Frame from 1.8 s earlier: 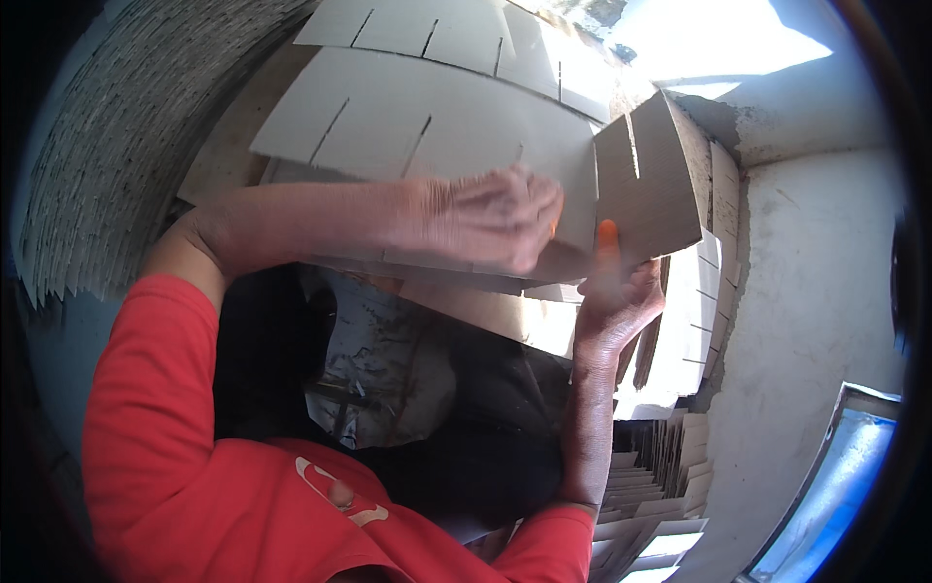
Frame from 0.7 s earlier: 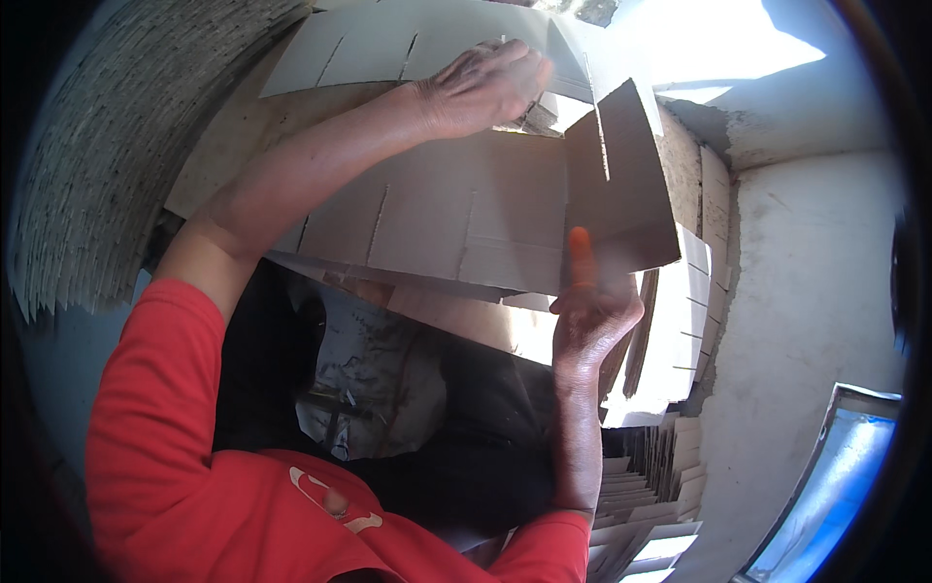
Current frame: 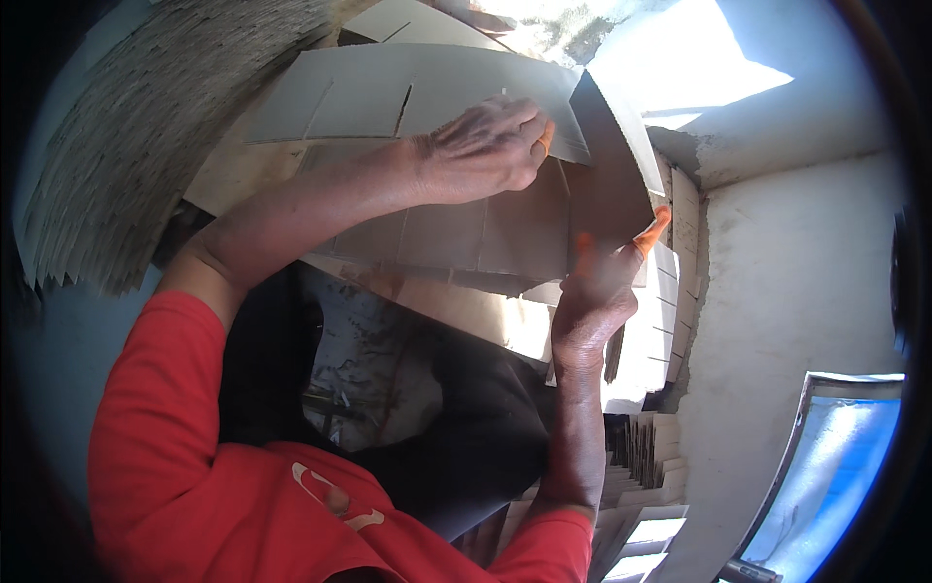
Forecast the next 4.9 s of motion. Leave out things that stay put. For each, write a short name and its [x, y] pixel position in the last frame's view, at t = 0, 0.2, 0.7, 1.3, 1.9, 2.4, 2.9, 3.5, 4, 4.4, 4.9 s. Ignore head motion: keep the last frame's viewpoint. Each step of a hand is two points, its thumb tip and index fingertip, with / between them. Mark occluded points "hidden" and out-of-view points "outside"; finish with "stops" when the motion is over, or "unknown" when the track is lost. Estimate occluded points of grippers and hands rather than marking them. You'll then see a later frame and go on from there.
cardboard divider grid: [510, 233] [497, 231] [451, 223] [437, 250] [448, 194] [451, 202] [444, 198] [460, 210] [461, 208] [460, 217] [458, 217]
long slotted cardboard strip: [430, 226] [420, 234] [367, 223] [388, 219] [448, 166] [454, 179] [441, 172] [454, 176] [457, 171] [452, 176] [381, 159]
long slotted cardboard strip: [437, 90] [415, 84] [357, 61] [330, 106] [450, 133] [461, 143] [445, 135] [459, 141] [464, 136] [458, 140] [393, 119]
short slotted cardboard piece: hidden hidden hidden hidden hidden hidden hidden [651, 315] [651, 315] [661, 301] [732, 283]
left hand: [512, 152]/[536, 129] [496, 147]/[524, 119] [481, 106]/[511, 76] [482, 137]/[469, 134] [448, 165]/[454, 138] [420, 170]/[424, 158] [392, 152]/[388, 134] [381, 144]/[381, 126] [330, 127]/[355, 111] [324, 113]/[344, 76] [429, 230]/[432, 219]
right hand: [590, 247]/[669, 211] [592, 247]/[670, 194] [562, 218]/[621, 140] [579, 193]/[599, 135] [590, 263]/[611, 250] [592, 290]/[603, 255] [600, 220]/[630, 199] [579, 319]/[580, 282] [603, 340]/[649, 344] [630, 341]/[634, 353] [711, 339]/[761, 311]

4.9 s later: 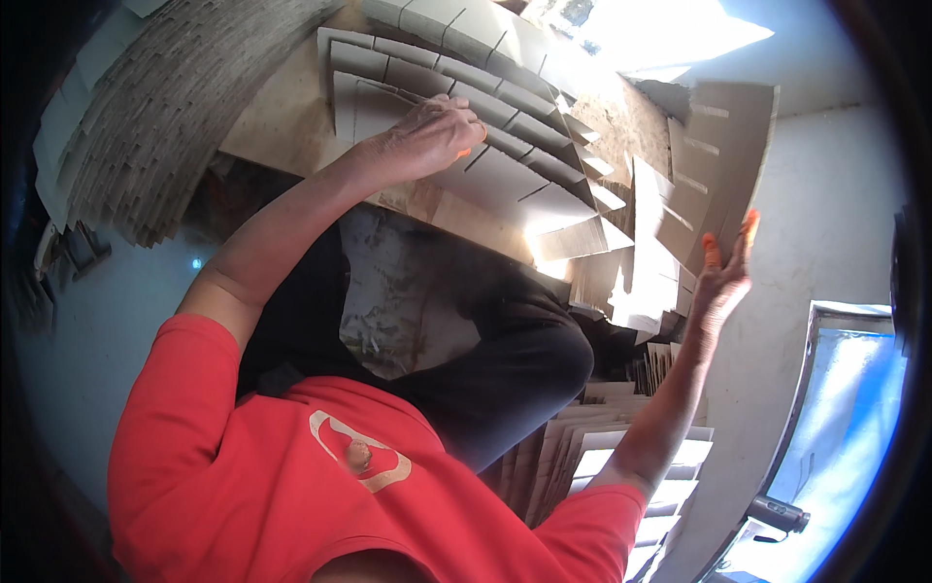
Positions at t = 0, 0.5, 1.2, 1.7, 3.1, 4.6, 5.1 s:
cardboard divider grid: [488, 138] [446, 123] [447, 128] [447, 143] [478, 152] [429, 128] [426, 123]
short slotted cardboard piece: [721, 175] [597, 132] [582, 133] [564, 125] [318, 293] stops
short slotted cardboard piece: [650, 233] hidden hidden hidden [653, 201] [526, 110] [513, 100]
left hand: [463, 150]/[466, 140] [460, 176]/[458, 169] [468, 183]/[465, 173] [458, 132]/[463, 122] [457, 89]/[466, 67] [427, 171]/[436, 164] [430, 169]/[440, 162]
right hand: [714, 239]/[753, 210] [640, 197]/[676, 143] [629, 190]/[662, 142] [620, 196]/[651, 137] [631, 218]/[675, 202] [601, 159]/[622, 108] [592, 159]/[607, 107]

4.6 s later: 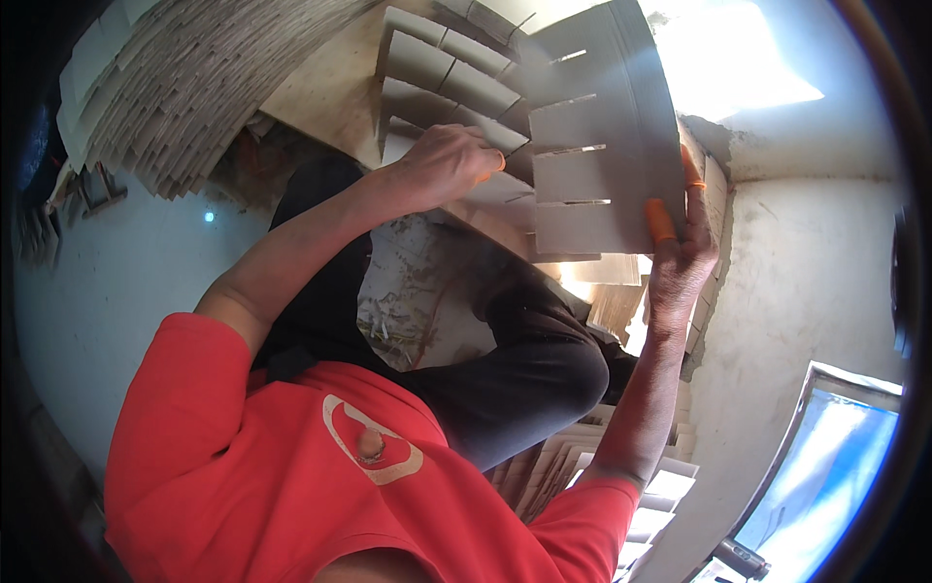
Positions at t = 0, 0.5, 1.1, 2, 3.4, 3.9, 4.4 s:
cardboard divider grid: [488, 128] [486, 122] [494, 137] [510, 149] stops
short slotted cardboard piece: [604, 138] [595, 127] [543, 132] [499, 219] stops
left hand: [480, 171]/[490, 167] [483, 170]/[494, 165] [487, 169]/[498, 166] [555, 199]/[569, 167] [482, 329]/[451, 323] [505, 315]/[494, 307] [496, 333]/[500, 340]
right hand: [658, 198]/[687, 153] [649, 197]/[674, 150] [580, 175]/[578, 137] [529, 225]/[623, 146] [452, 403]/[504, 249] [550, 272]/[524, 254] [533, 357]/[477, 348]

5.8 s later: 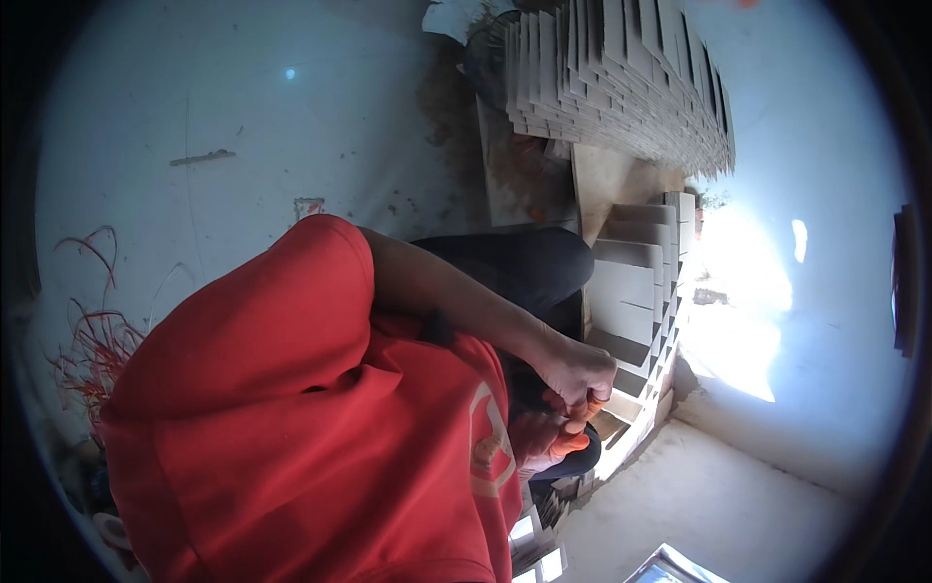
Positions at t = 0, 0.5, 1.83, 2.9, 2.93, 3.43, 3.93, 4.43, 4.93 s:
left hand: [571, 415]/[574, 420] [579, 437]/[581, 445] [539, 222]/[540, 213] [555, 231]/[556, 227] [554, 226]/[554, 223] [530, 195]/[529, 193] [523, 183]/[519, 173] [604, 239]/[606, 223] [606, 272]/[608, 270]
right hand: [584, 453]/[574, 427] [580, 467]/[586, 428] [601, 335]/[616, 313] [566, 235]/[575, 220] [566, 235]/[573, 222] [581, 236]/[585, 231] [605, 255]/[599, 237] [622, 276]/[598, 245] [626, 297]/[606, 267]

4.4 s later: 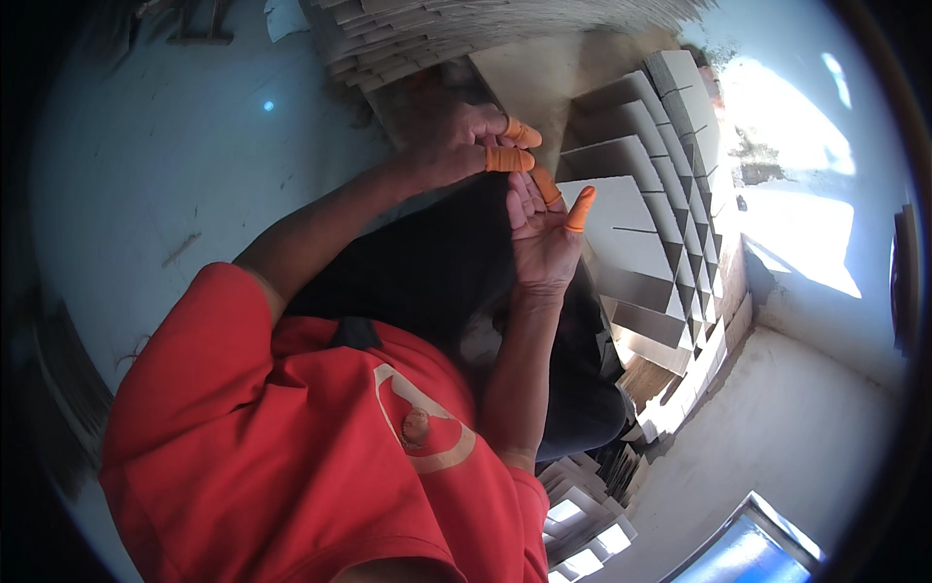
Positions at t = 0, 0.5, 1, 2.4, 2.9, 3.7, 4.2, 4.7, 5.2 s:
left hand: [523, 163]/[528, 137] [540, 211]/[542, 207] [557, 223]/[562, 218] [577, 322]/[553, 319] [576, 322]/[619, 307] [613, 263]/[566, 287] [565, 219]/[564, 216] [608, 225]/[626, 219] [617, 201]/[655, 183]
right hand: [594, 197]/[538, 168] [588, 237]/[549, 199] [557, 249]/[550, 223] [611, 342]/[591, 347] [570, 324]/[584, 267] [472, 344]/[502, 312] [681, 379]/[684, 378] [664, 372]/[667, 383] [688, 387]/[682, 395]

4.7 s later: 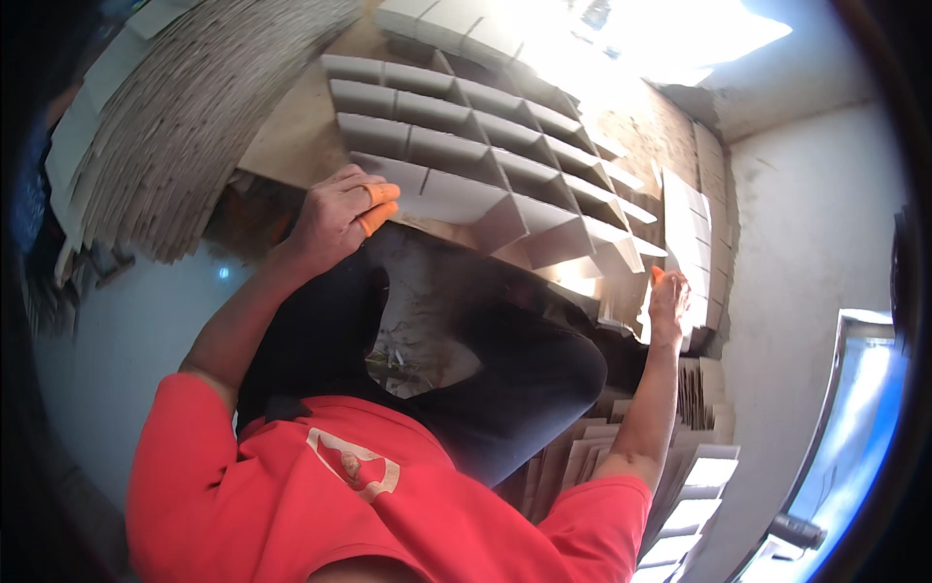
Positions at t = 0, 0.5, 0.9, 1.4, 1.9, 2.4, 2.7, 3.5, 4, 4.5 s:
cardboard divider grid: [488, 160] [488, 160] [459, 149] [422, 142] [459, 154] [450, 151] [476, 154] [734, 449] [668, 544] [672, 549]
short slotted cardboard piece: [686, 240] [694, 235] [649, 103] [467, 90] [413, 103] [414, 128] hidden hidden hidden hidden
left hand: [389, 207]/[392, 189] [380, 179]/[384, 133] [376, 183]/[378, 143] [383, 178]/[383, 168] [387, 170]/[389, 160] [384, 176]/[389, 134] [408, 145]/[432, 69] [489, 254]/[541, 225] [510, 262]/[549, 251] [491, 259]/[520, 248]
right hand: [650, 271]/[664, 279] [687, 266]/[688, 279] [719, 184]/[717, 167] [568, 130]/[562, 88] [468, 143]/[460, 100] [448, 157]/[481, 123] [520, 125]/[541, 100] [698, 505]/[731, 491] [644, 550]/[663, 552] [612, 567]/[659, 560]

